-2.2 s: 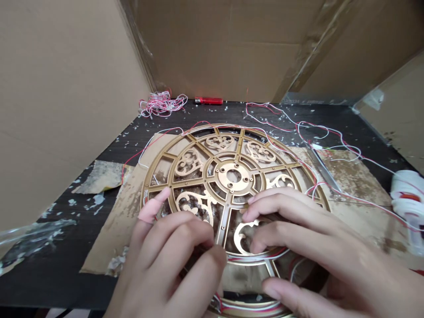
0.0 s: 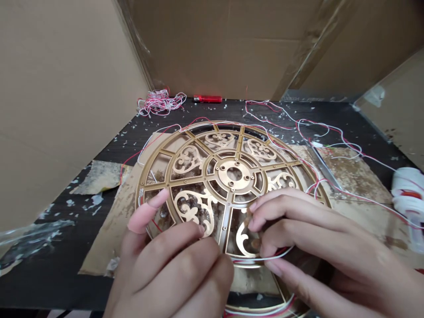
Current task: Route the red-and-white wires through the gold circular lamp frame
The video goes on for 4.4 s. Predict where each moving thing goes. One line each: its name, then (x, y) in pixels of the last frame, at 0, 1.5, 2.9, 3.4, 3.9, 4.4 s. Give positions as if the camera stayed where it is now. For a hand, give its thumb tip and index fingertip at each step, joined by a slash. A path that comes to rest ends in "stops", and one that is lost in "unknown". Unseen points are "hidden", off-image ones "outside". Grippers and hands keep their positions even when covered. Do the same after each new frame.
left hand: (207, 263)/(229, 268) (211, 267)/(235, 256) (202, 258)/(218, 271) (246, 300)/(234, 282) (208, 250)/(223, 267) (205, 253)/(227, 267)

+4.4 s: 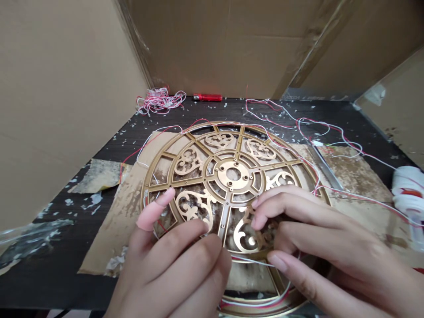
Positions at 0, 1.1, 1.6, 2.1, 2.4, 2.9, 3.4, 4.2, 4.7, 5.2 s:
red-and-white wire strand: (250, 260) (243, 259) (251, 259) (251, 260) (248, 259) (242, 258) (246, 259) stops
left hand: (205, 252)/(228, 266) (220, 259)/(227, 276) (266, 309)/(239, 279) (221, 264)/(231, 278) (198, 247)/(221, 268) (206, 247)/(230, 270) (202, 253)/(225, 278) (201, 254)/(222, 278) (203, 247)/(225, 272) (203, 251)/(230, 268)
right hand: (262, 245)/(278, 270) (239, 241)/(248, 230) (245, 241)/(262, 234) (268, 233)/(274, 267) (262, 230)/(266, 249) (258, 235)/(247, 252) (262, 234)/(254, 246) (243, 256)/(268, 255) (238, 266)/(267, 257) (256, 254)/(258, 262)

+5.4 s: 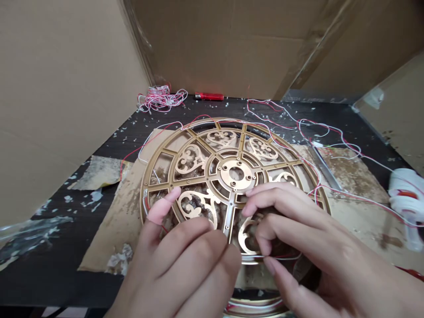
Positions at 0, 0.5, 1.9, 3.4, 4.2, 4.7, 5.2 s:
red-and-white wire strand: (252, 256) (253, 259) (251, 256) (251, 255) (252, 255) (255, 256) (259, 263)
left hand: (211, 251)/(235, 259) (210, 255)/(239, 246) (206, 254)/(226, 265) (202, 253)/(234, 256) (210, 249)/(233, 245) (204, 248)/(234, 239) (224, 268)/(237, 247)
right hand: (279, 246)/(268, 261) (248, 255)/(257, 243) (254, 248)/(260, 245) (264, 239)/(264, 255) (252, 252)/(259, 242) (262, 251)/(272, 253) (284, 260)/(292, 249)

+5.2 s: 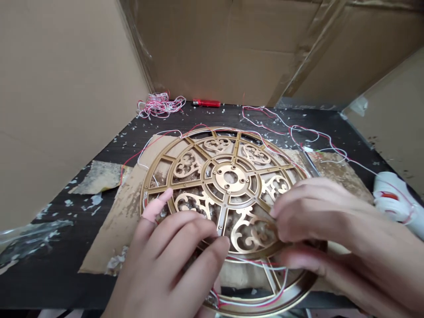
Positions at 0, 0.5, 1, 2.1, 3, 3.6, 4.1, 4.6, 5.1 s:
gold circular lamp frame: (231, 180) (225, 183) (219, 176) stops
red-and-white wire strand: (253, 262) (250, 252) (238, 226) (235, 248) (235, 246) (235, 245) (233, 239) (244, 234) (242, 234)
left hand: (221, 269)/(233, 248) (177, 259)/(209, 266) (156, 244)/(195, 239) (171, 246)/(199, 237) (162, 243)/(197, 237) (162, 238)/(196, 228) unknown
right hand: (274, 258)/(283, 248) (292, 231)/(286, 238) (284, 209)/(278, 214) (277, 226)/(269, 240) (267, 225)/(257, 220) (266, 219)/(263, 219) (269, 218)/(263, 224) (266, 218)/(257, 226) (268, 218)/(257, 226)

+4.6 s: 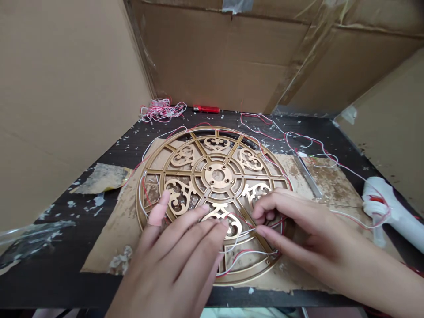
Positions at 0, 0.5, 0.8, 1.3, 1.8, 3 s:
red-and-white wire strand: (241, 234) (239, 234) (238, 235) (237, 238) (235, 237) (229, 236)
left hand: (206, 245)/(225, 231) (198, 240)/(223, 228) (204, 242)/(215, 260) (201, 243)/(215, 265) (195, 242)/(210, 260) (176, 229)/(197, 235)
right hand: (262, 219)/(254, 227) (264, 219)/(254, 227) (263, 218)/(252, 228) (260, 221)/(254, 238) (258, 219)/(256, 238) (266, 223)/(258, 233)

